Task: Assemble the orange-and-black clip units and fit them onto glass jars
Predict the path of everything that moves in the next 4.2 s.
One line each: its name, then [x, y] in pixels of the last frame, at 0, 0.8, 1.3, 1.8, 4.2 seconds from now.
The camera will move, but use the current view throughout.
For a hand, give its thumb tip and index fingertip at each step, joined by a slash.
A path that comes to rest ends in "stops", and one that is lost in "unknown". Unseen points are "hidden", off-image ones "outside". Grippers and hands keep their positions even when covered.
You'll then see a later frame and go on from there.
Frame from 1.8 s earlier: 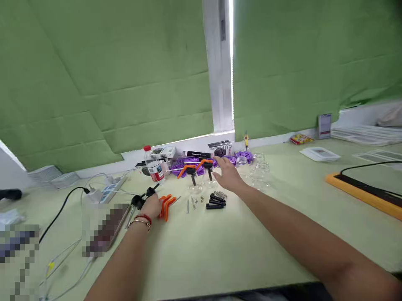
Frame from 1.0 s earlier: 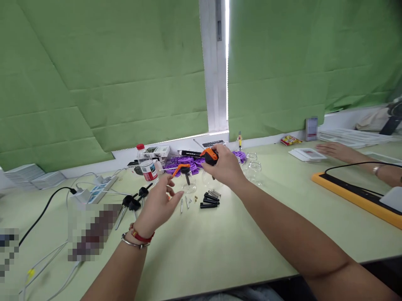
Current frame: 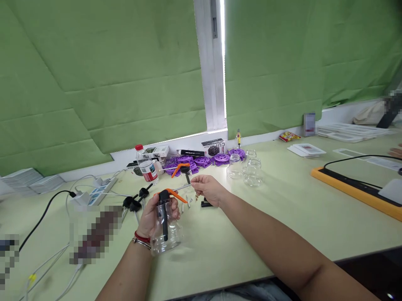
clear glass jar: [166, 237] [167, 237] [167, 236] [168, 225] [189, 208]
right hand: [189, 183]/[194, 184] [192, 184]/[195, 189] [194, 185]/[198, 186] [199, 203]/[197, 207] [196, 227]/[180, 230]

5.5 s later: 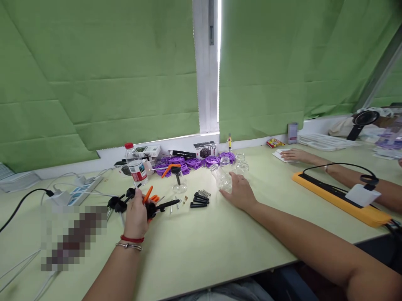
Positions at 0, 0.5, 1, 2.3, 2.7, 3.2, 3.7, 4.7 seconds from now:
black pump head with metal spout: [150, 210] [163, 214] [164, 214] [178, 205] [179, 205] [178, 206] [169, 205] [173, 205]
orange trigger lever: [148, 194] [165, 196] [168, 196] hidden hidden hidden hidden hidden
black plastic pump tube: [170, 203] [183, 208] [190, 208] [184, 215] [183, 215] [183, 216] [175, 213] [178, 211]
left hand: [141, 189]/[148, 201] [163, 192]/[165, 206] [164, 192]/[167, 207] [189, 226]/[178, 197] [184, 223]/[178, 200] [185, 226]/[178, 202] [180, 217]/[168, 206] [184, 217]/[171, 207]
right hand: [223, 190]/[228, 175] [222, 185]/[227, 174] [195, 210]/[191, 199] [184, 212]/[185, 223] [180, 215]/[184, 227] [180, 215]/[183, 227] [182, 210]/[176, 213] [187, 213]/[180, 215]

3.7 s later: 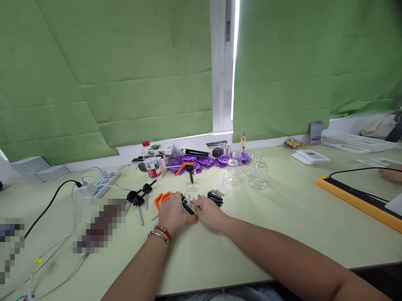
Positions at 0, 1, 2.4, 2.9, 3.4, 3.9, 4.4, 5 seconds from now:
black plastic pump tube: [190, 210] [192, 208] [193, 208] [193, 208] [192, 213] [192, 218] [194, 219] [195, 215]
left hand: [195, 213]/[183, 202] [198, 214]/[185, 204] [199, 213]/[187, 203] [201, 214]/[186, 201] [201, 220]/[185, 199] [202, 228]/[187, 201] [204, 231]/[191, 203] [207, 229]/[191, 203]
right hand: [196, 207]/[191, 210] [201, 211]/[194, 212] [203, 212]/[197, 213] [209, 203]/[204, 205] [215, 212]/[213, 216] [206, 214]/[200, 211] [206, 211]/[201, 210] [204, 223]/[204, 224]

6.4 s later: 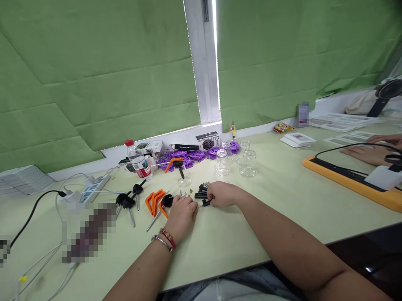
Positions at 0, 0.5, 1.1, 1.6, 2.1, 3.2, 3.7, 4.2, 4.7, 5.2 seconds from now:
small metal spring: hidden [196, 204] [196, 204] [196, 204] [196, 204] [196, 204] [196, 204] [194, 196] [212, 183] [212, 183]
left hand: [197, 207]/[195, 214] [193, 206]/[193, 214] [185, 220]/[187, 223] [184, 217]/[186, 222] [172, 198]/[175, 202] [192, 206]/[192, 212] [191, 205]/[192, 213] [190, 200]/[193, 199] [158, 191]/[157, 186] [169, 201]/[166, 201]
right hand: [215, 205]/[211, 204] [215, 204]/[212, 203] [215, 207]/[211, 204] [208, 206]/[206, 203] [182, 220]/[181, 224] [205, 186]/[203, 187] [205, 184]/[202, 186] [197, 197]/[193, 198] [211, 182]/[214, 185] [213, 179]/[216, 186]

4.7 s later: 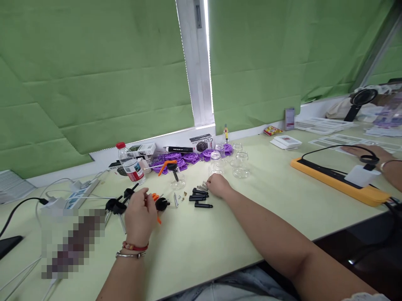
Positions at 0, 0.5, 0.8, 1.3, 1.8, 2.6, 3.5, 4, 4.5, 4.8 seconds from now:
black pump head with metal spout: [161, 204] [161, 202] [166, 203] [164, 202] [169, 211] [163, 229] [134, 196] [157, 200] [139, 192] [124, 192]
orange trigger lever: [158, 217] [162, 217] [165, 219] [156, 203] [174, 205] [170, 224] [130, 208] [152, 220] [158, 212] [164, 218]
left hand: [151, 195]/[151, 190] [163, 205]/[160, 205] [166, 206]/[164, 207] [163, 204]/[161, 200] [169, 210]/[171, 203] [164, 228]/[169, 218] [136, 198]/[138, 194] [160, 200]/[160, 197] [143, 194]/[149, 190] [120, 195]/[125, 194]
right hand: [205, 184]/[208, 187] [207, 182]/[210, 189] [206, 181]/[208, 186] [202, 179]/[202, 185] [180, 200]/[173, 201] [172, 215]/[182, 219] [173, 208]/[172, 210] [163, 208]/[166, 206] [170, 209]/[172, 206] [174, 212]/[174, 207]

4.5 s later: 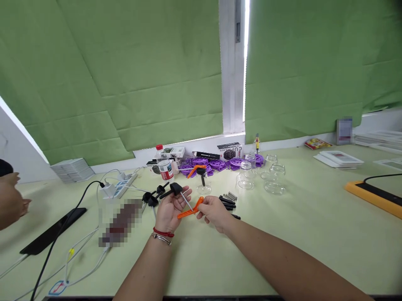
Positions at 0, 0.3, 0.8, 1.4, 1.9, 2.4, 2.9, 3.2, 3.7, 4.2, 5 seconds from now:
black pump head with metal spout: [175, 189] [162, 186] [151, 196] [148, 196] stops
orange trigger lever: [192, 210] [196, 217] [199, 222] [200, 204] [174, 204] hidden hidden hidden hidden hidden hidden
glass jar with orange-and-black sprayer: [203, 180] [203, 180] [203, 180] [203, 180] [203, 180] [204, 180] [201, 168] [215, 180] [200, 212] [198, 222] [191, 219]
left hand: [176, 191]/[182, 188] [159, 188]/[162, 188] [161, 200]/[155, 193] [198, 211]/[199, 204] [170, 198]/[169, 200] [203, 178]/[203, 164] [196, 169]/[190, 158] [200, 182]/[197, 169] [198, 180]/[199, 184] [203, 189]/[204, 190] [199, 188]/[199, 192]
right hand: [199, 210]/[200, 207] [202, 213]/[202, 209] [202, 219]/[198, 210] [197, 209]/[198, 204] [196, 216]/[196, 212] [226, 184]/[227, 181] [232, 182]/[233, 182] [238, 172]/[220, 184] [219, 220]/[208, 206] [224, 184]/[226, 193] [218, 188]/[221, 191]

